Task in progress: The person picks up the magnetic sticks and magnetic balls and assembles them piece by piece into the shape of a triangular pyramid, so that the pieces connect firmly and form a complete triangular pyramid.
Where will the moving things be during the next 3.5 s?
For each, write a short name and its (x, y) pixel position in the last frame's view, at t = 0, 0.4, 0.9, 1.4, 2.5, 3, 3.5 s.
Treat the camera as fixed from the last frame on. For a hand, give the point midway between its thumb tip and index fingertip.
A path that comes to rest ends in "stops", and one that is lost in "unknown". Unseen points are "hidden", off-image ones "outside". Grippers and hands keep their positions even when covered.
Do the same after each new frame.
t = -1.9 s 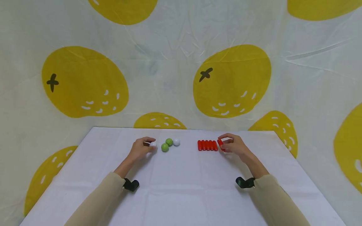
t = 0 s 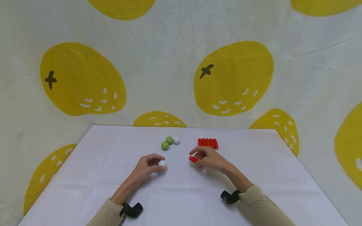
red magnetic stick: (193, 159) (187, 162) (181, 166) (176, 168) (173, 168) stops
right hand: (196, 160) (189, 163) (183, 167) (178, 169) (176, 169) (179, 167) (184, 149)

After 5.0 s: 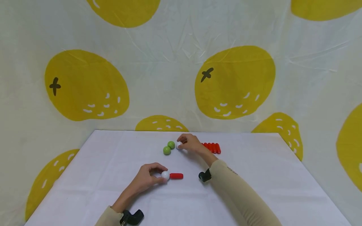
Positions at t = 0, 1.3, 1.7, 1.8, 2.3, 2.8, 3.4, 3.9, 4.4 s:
white magnetic ball: (179, 146) (182, 150) (184, 155) (185, 156) (189, 160) (193, 165) (194, 173) (192, 176) (189, 177)
right hand: (181, 145) (183, 149) (185, 154) (187, 156) (191, 160) (195, 166) (196, 173) (193, 176) (190, 176)

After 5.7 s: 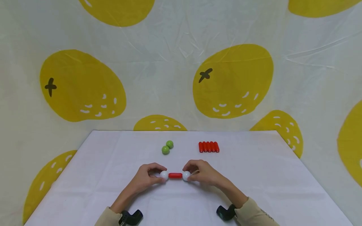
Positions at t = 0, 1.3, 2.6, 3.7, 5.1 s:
right hand: (188, 176) (188, 176) (194, 170) (216, 146) (221, 145)

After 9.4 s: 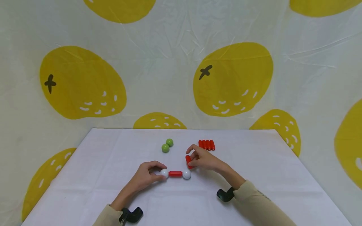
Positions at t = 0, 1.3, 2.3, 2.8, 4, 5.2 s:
right hand: (191, 160) (185, 162) (184, 163) (184, 163) (179, 144) (174, 144)

